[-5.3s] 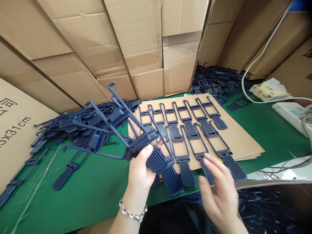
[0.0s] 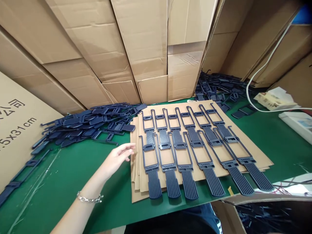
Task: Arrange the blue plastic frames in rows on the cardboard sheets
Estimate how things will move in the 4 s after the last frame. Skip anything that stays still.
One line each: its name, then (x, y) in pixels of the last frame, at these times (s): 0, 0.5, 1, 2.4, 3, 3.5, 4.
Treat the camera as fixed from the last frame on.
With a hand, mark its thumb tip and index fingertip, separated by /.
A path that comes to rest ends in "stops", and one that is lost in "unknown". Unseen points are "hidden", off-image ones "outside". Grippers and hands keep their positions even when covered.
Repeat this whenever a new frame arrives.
blue plastic frame: (227, 161) (227, 161) (227, 161) (227, 161) (234, 169) (231, 200) outside
blue plastic frame: (244, 157) (244, 157) (244, 157) (244, 157) (251, 164) (250, 194) outside
cardboard sheet with rows of blue frames: (195, 144) (195, 144) (195, 144) (194, 143) (193, 157) (191, 174) (165, 200)
left hand: (133, 149)/(135, 145) (130, 160)/(128, 157) (138, 161)/(137, 161) (144, 184)/(136, 180) (152, 209)/(143, 203) outside/(124, 231) outside

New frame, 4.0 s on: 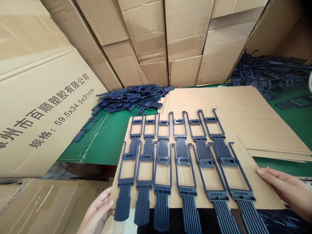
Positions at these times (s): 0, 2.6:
blue plastic frame: (215, 190) (102, 177)
blue plastic frame: (239, 190) (134, 181)
cardboard sheet with rows of blue frames: (180, 162) (113, 157)

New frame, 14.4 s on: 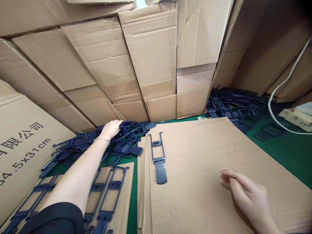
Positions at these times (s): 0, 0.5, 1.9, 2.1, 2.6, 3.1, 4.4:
small bunch of blue plastic frames: hidden (114, 118) (93, 135) (91, 135) (125, 127) (156, 135) (131, 132)
blue plastic frame: hidden hidden (188, 141) (186, 147) (178, 152) (176, 170) (176, 170)
blue plastic frame: hidden hidden hidden hidden hidden (164, 141) (200, 148)
left hand: (119, 127)/(123, 122) (112, 124)/(116, 117) (81, 129)/(78, 120) (72, 133)/(69, 125) (120, 117)/(119, 113) (155, 120)/(156, 118) (127, 118)/(140, 118)
right hand: (231, 179)/(222, 176) (231, 181)/(221, 178) (202, 161)/(195, 147) (197, 169)/(190, 157) (188, 175)/(180, 162) (179, 169)/(182, 144) (205, 151)/(209, 146)

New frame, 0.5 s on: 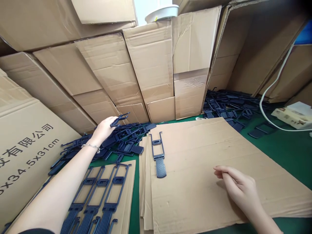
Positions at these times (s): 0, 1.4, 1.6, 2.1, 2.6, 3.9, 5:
small bunch of blue plastic frames: (118, 120) (104, 130) (102, 131) (129, 125) (155, 131) (134, 128) (170, 136)
blue plastic frame: hidden (186, 139) (184, 145) (177, 150) (173, 163) stops
blue plastic frame: hidden hidden hidden hidden (163, 137) (197, 145) (189, 148)
left hand: (116, 125)/(120, 119) (95, 125)/(93, 118) (88, 128)/(85, 122) (125, 117)/(124, 113) (155, 119)/(156, 117) (131, 116)/(142, 116) (150, 114)/(175, 120)
right hand: (223, 173)/(216, 171) (198, 156)/(192, 144) (194, 164)/(188, 154) (186, 169)/(178, 159) (177, 161)/(179, 141) (201, 148)/(206, 144) (190, 152)/(191, 149)

